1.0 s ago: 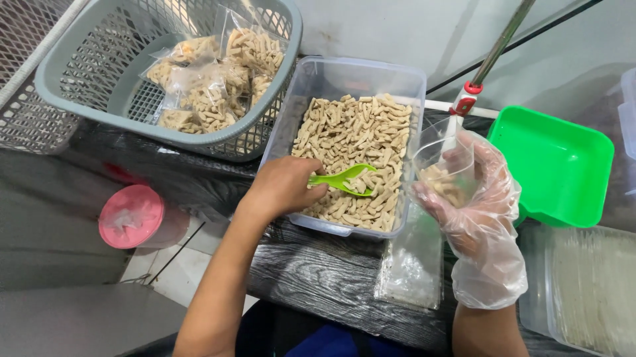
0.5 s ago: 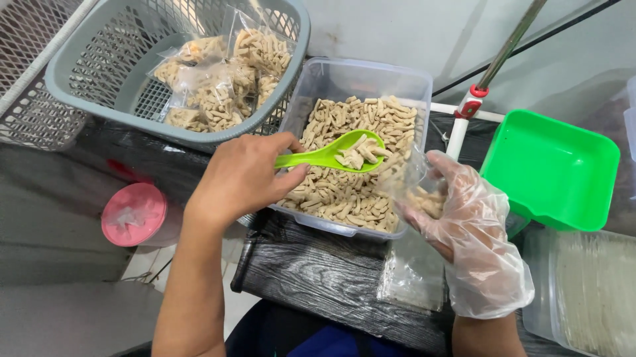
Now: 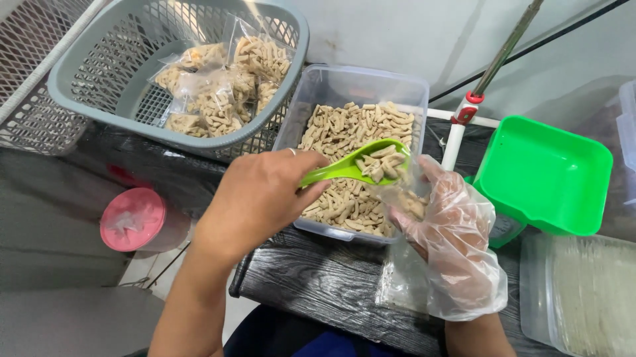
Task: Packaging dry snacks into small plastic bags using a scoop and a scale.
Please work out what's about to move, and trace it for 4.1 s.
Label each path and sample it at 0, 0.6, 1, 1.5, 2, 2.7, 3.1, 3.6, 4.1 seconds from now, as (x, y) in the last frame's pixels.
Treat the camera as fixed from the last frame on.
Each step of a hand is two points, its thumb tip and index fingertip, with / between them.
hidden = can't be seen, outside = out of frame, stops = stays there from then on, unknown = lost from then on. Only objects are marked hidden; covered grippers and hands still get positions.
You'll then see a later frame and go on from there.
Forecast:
lime green plastic scoop: (350, 167) (381, 129) (335, 171) (345, 184) (346, 196) (337, 174) (336, 150) (346, 168) (346, 141)
small clear plastic bag of snacks: (405, 196) (425, 179) (429, 197) (429, 195) (428, 193) (414, 196) (409, 194) (406, 193) (394, 159)
left hand: (326, 184)/(318, 169) (341, 181)/(336, 154) (303, 182)/(311, 187) (314, 187)/(320, 196) (332, 200)/(336, 197) (319, 184)/(309, 179) (314, 162)/(301, 159) (327, 182)/(320, 169) (323, 170)/(319, 150)
right hand: (391, 208)/(425, 158) (398, 195)/(452, 153) (403, 218)/(452, 157) (405, 212)/(450, 156) (406, 211)/(450, 155) (393, 208)/(434, 158) (398, 209)/(426, 163) (392, 202)/(418, 159) (375, 172)/(412, 130)

